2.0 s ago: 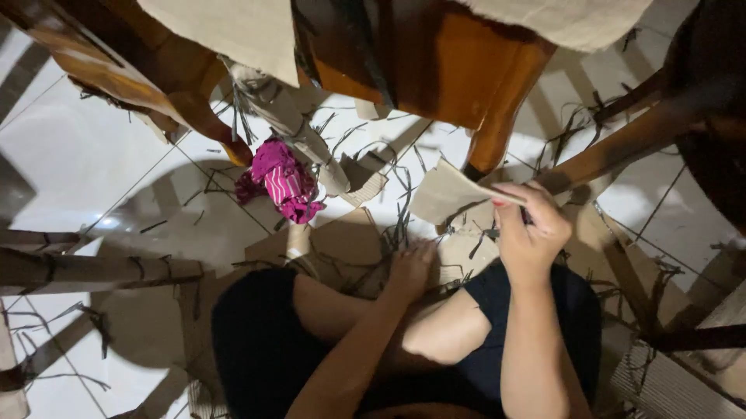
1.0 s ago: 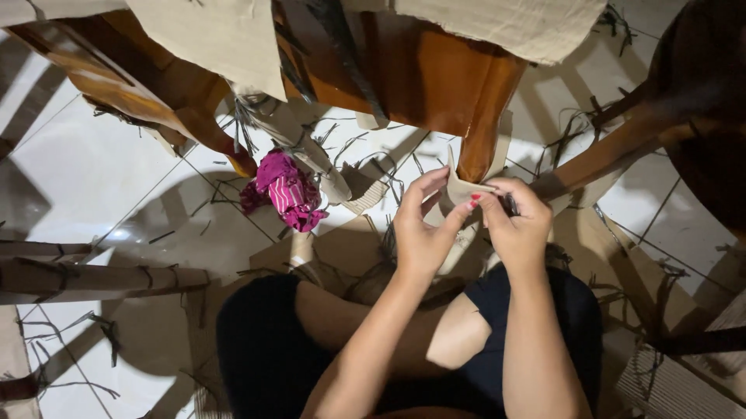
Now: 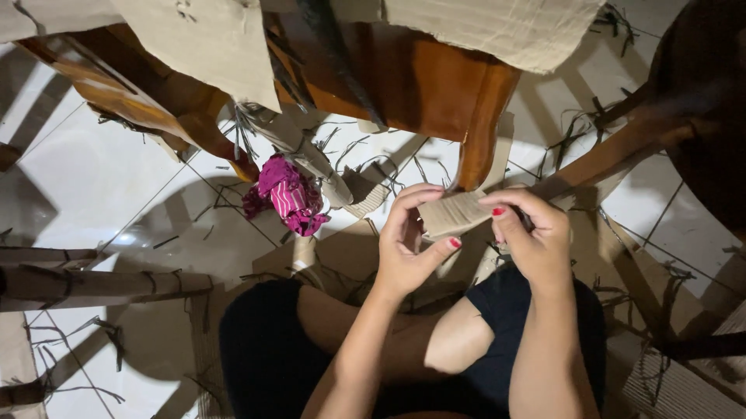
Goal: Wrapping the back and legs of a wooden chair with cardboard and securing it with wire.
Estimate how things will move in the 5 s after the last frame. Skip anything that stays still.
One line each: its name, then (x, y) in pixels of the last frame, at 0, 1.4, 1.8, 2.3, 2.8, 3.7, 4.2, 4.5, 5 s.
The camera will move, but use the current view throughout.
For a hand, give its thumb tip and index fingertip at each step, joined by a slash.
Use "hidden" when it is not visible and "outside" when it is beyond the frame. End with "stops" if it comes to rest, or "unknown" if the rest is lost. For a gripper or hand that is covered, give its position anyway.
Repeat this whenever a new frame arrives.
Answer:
small brown cardboard piece: (455, 213) (485, 186) (475, 186) (471, 188) (491, 177) (481, 185) stops
left hand: (458, 237)/(435, 195) (449, 170)/(445, 170) (463, 200)/(473, 192) (459, 203)/(467, 196) (486, 233)/(478, 188) (472, 216)/(470, 201) (470, 215)/(466, 204) (466, 209)/(465, 206) (462, 203)/(460, 204)
right hand: (496, 200)/(482, 200) (509, 188)/(513, 189) (492, 179)/(494, 165) (490, 188)/(495, 173) (501, 209)/(489, 177) (475, 214)/(479, 191) (472, 212)/(480, 189) (469, 206)/(478, 192) (467, 201)/(474, 198)

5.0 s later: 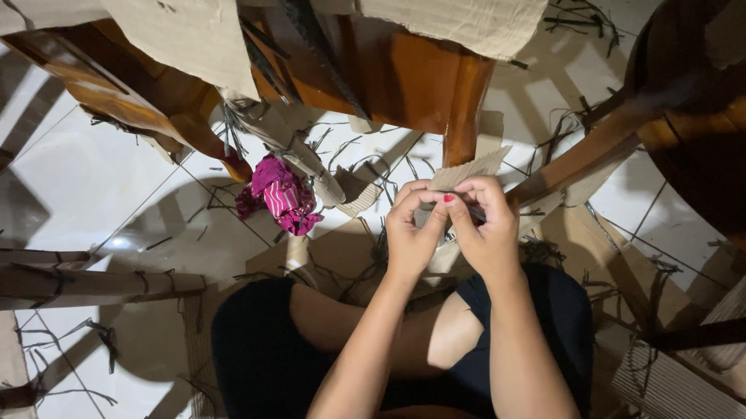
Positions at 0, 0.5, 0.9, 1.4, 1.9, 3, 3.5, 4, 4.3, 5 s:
small brown cardboard piece: (464, 177) (462, 177) (461, 176) (456, 173) (440, 174) (456, 171) (463, 163) (463, 166) stops
dark grey tie strip: hidden hidden (438, 201) (435, 199) (454, 197) (422, 173) (410, 163) (419, 175) (457, 198) (465, 194)
left hand: (448, 197)/(446, 198) (443, 198)/(443, 197) (426, 190)/(434, 198) (420, 183)/(428, 194) (437, 185)/(418, 181) (445, 175)/(423, 170) (436, 157)/(434, 149) (402, 179)/(410, 183) (470, 216)/(480, 220) (458, 193)/(466, 190)
right hand: (452, 194)/(459, 191) (444, 195)/(449, 195) (441, 202)/(446, 200) (440, 204)/(441, 200) (515, 190)/(516, 180) (471, 182)/(460, 155) (448, 172)/(463, 154) (444, 162)/(469, 152) (441, 170)/(464, 165) (476, 181)/(472, 181)

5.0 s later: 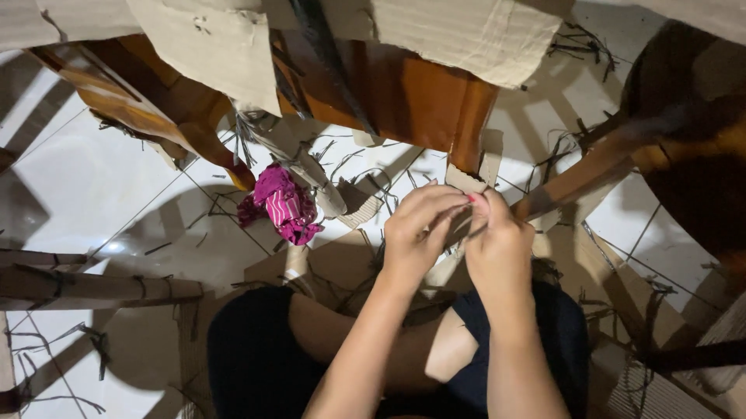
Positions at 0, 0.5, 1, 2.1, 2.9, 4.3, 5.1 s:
dark grey tie strip: (466, 206) (477, 218) (467, 220) (447, 191) (441, 202) (460, 202) (454, 197)
left hand: (460, 205)/(467, 202) (462, 207)/(464, 211) (461, 209)/(469, 201) (450, 211)/(436, 171) (414, 190)/(422, 196) (455, 206)/(461, 204) (449, 195)/(453, 189)
right hand: (476, 195)/(473, 194) (470, 220)/(483, 190) (452, 233)/(477, 189) (465, 197)/(455, 201) (464, 200)/(459, 205) (446, 207)/(454, 214) (458, 199)/(458, 200)

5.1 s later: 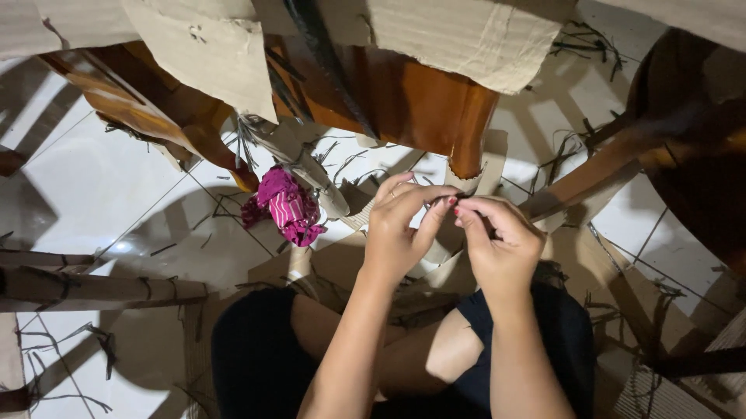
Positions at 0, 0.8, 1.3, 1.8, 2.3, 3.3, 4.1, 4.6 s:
dark grey tie strip: hidden hidden hidden hidden hidden (402, 261) (393, 256) (394, 246)
left hand: (451, 199)/(454, 193) (447, 220)/(444, 194) (448, 206)/(420, 169) (450, 205)/(439, 191) (421, 199)/(408, 178) (388, 289)/(388, 279) (382, 269)/(381, 262) (378, 245)/(387, 226)
right hand: (459, 203)/(460, 204) (463, 203)/(465, 194) (465, 204)/(476, 194) (467, 201)/(471, 196) (481, 215)/(486, 202) (412, 261)/(419, 257) (401, 251)/(402, 251) (393, 244)/(385, 243)

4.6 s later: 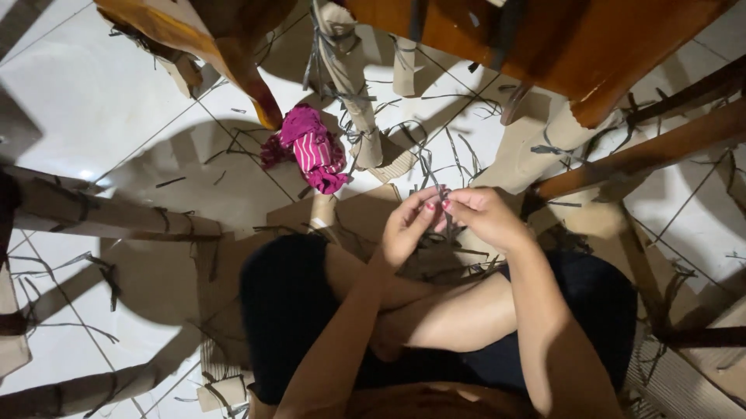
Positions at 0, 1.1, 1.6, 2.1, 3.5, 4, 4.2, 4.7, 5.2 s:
dark grey tie strip: (443, 207) (506, 215) (508, 218) (563, 201) (516, 206) (493, 213) (504, 206) (511, 203) (485, 188)
left hand: (428, 204)/(436, 185) (500, 209)/(495, 234) (479, 187)/(479, 212) (460, 177)/(462, 177) (517, 208)/(521, 210) (505, 203)/(518, 199) (500, 205)/(510, 201) (495, 201)/(506, 202) (480, 175)/(491, 176)
right hand: (443, 205)/(433, 203) (542, 177)/(525, 177) (533, 247)/(526, 245) (632, 179)/(629, 170) (519, 216)/(507, 222) (496, 227)/(490, 233) (509, 215)/(508, 219) (505, 207)/(508, 196) (508, 197)/(504, 191)

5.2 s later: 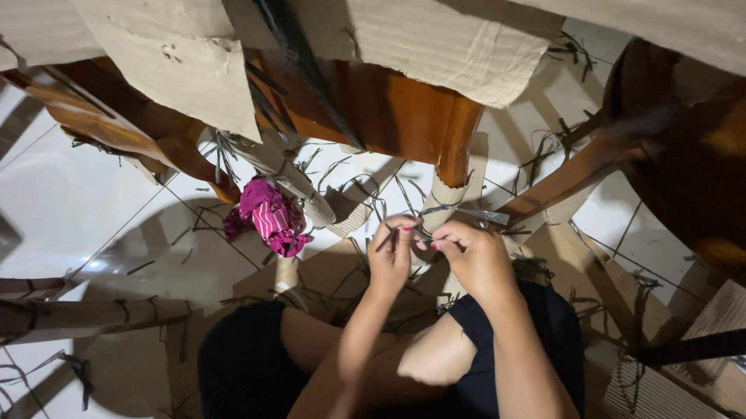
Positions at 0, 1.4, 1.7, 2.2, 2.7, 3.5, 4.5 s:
left hand: (406, 225)/(417, 224) (409, 223)/(417, 219) (407, 223)/(416, 220) (423, 235)/(427, 226) (418, 238)/(411, 237) (415, 231)/(421, 240) (424, 241)/(435, 227)
right hand: (437, 242)/(431, 237) (427, 244)/(423, 245) (426, 243)/(422, 243) (422, 240)/(423, 242) (427, 244)/(424, 248) (425, 244)/(424, 253) (431, 245)/(429, 257)

